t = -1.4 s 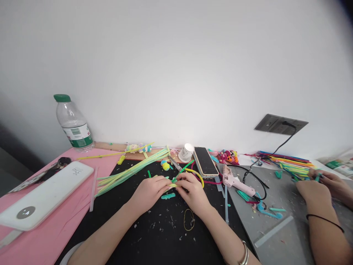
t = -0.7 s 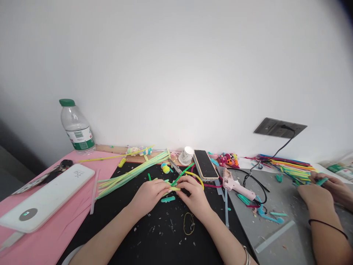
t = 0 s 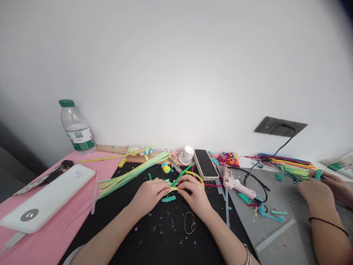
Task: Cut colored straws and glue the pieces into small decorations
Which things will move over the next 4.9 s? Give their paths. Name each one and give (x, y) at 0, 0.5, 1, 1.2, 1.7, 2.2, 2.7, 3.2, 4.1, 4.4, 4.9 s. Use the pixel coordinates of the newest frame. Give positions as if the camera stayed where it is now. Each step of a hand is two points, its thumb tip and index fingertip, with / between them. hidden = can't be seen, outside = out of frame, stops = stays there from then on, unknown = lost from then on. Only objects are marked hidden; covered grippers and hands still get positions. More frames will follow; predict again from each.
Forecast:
pink hot glue gun: (237, 185) (237, 185) (237, 185) (237, 185) (237, 185) (237, 185) (237, 185) (237, 185) (237, 185) (237, 185) (229, 179)
short pale green pipe cleaner piece: (174, 188) (174, 189) (173, 188) (174, 183) (156, 172) (156, 173) (157, 170) (173, 186) (176, 188) (176, 184) (167, 172)
left hand: (170, 187)/(171, 192) (170, 188)/(171, 193) (171, 188)/(173, 190) (165, 178)/(166, 183) (155, 171)/(157, 174) (156, 172)/(154, 176) (154, 167)/(153, 167) (171, 185)/(171, 186) (173, 191)/(170, 198) (172, 188)/(170, 195) (163, 177)/(164, 181)
right hand: (179, 188)/(177, 191) (179, 189)/(177, 191) (179, 188)/(178, 191) (183, 184)/(180, 186) (182, 186)/(174, 183) (188, 181)/(182, 184) (185, 183)/(179, 184) (180, 187)/(178, 192) (185, 185)/(180, 188) (194, 180)/(188, 180) (234, 178)/(233, 169)

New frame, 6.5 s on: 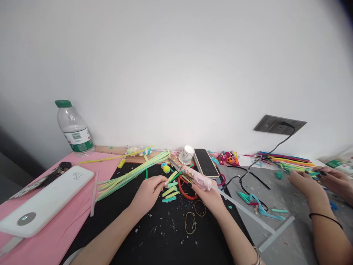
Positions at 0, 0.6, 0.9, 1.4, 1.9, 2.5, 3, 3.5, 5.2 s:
pink hot glue gun: (199, 179) (192, 182) (192, 182) (192, 182) (192, 183) (187, 187) (191, 183) (191, 184) (192, 178)
short pale green pipe cleaner piece: (172, 177) (178, 193) (178, 192) (179, 195) (179, 194) (179, 202) (179, 194) (181, 205) (165, 171)
left hand: (165, 181)/(169, 187) (175, 192)/(176, 198) (176, 191)/(177, 197) (178, 196)/(175, 200) (178, 194)/(176, 198) (177, 203)/(172, 209) (180, 192)/(175, 195) (181, 201)/(173, 204) (162, 177)/(164, 181)
right hand: (192, 184)/(190, 176) (184, 189)/(183, 181) (184, 187)/(182, 178) (184, 189)/(182, 185) (184, 189)/(181, 183) (182, 193)/(179, 187) (184, 189)/(181, 183) (183, 190)/(181, 184) (189, 187)/(186, 175)

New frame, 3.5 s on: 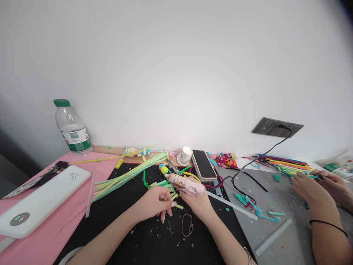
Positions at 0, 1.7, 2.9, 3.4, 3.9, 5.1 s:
short pale green pipe cleaner piece: (178, 206) (162, 171) (167, 176) stops
left hand: (178, 203)/(170, 206) (159, 178)/(161, 182) (161, 179)/(164, 184) (160, 179)/(164, 184) (160, 179)/(163, 184) (159, 178)/(162, 181)
right hand: (180, 191)/(178, 185) (186, 189)/(183, 177) (184, 190)/(179, 182) (187, 188)/(180, 182) unknown

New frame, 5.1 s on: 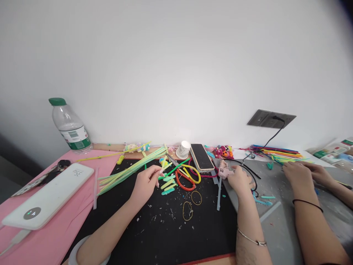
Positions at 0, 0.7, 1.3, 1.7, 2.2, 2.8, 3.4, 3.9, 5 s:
short pale green pipe cleaner piece: (167, 167) (170, 174) (170, 176) stops
left hand: (160, 171)/(163, 174) (167, 175)/(168, 181) (167, 175)/(168, 181) (167, 176)/(167, 181) (167, 176)/(167, 180) (167, 179)/(170, 179) (166, 178)/(167, 179) stops

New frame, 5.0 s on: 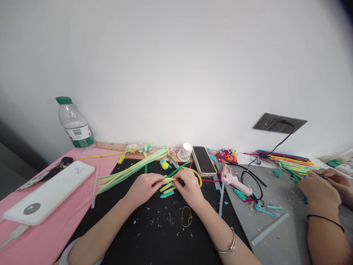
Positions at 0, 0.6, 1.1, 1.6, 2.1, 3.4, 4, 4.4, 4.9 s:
right hand: (174, 179)/(173, 180) (174, 180)/(173, 181) (174, 180)/(173, 181) (174, 180)/(173, 182) (175, 180)/(173, 182) (176, 178)/(172, 179) (176, 180)/(172, 178) (174, 181)/(171, 172) (173, 182)/(169, 181)

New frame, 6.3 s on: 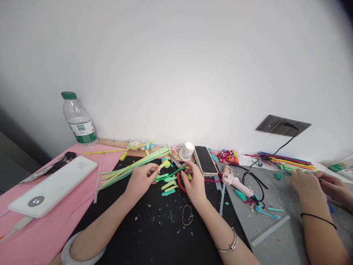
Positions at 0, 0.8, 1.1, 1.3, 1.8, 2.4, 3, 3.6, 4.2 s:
short pale green pipe cleaner piece: (162, 166) (164, 166) (164, 167) (164, 167) (164, 167) (164, 167) (164, 167) (167, 171) (167, 172)
short pale green pipe cleaner piece: (168, 185) (170, 178) (170, 181) (172, 173) (179, 171) (182, 171) (180, 170) (174, 172) (176, 173)
left hand: (159, 170)/(159, 171) (161, 171)/(161, 171) (161, 171)/(161, 171) (161, 170)/(162, 171) (161, 171)/(161, 171) (160, 171)/(162, 171) (161, 171)/(162, 172) (163, 173)/(165, 172) (163, 173)/(166, 174)
right hand: (184, 172)/(183, 164) (176, 181)/(171, 178) (177, 179)/(171, 176) (178, 178)/(172, 173) (181, 175)/(178, 166) (180, 175)/(182, 172) (180, 176)/(178, 170) (182, 174)/(174, 172) (184, 174)/(176, 171)

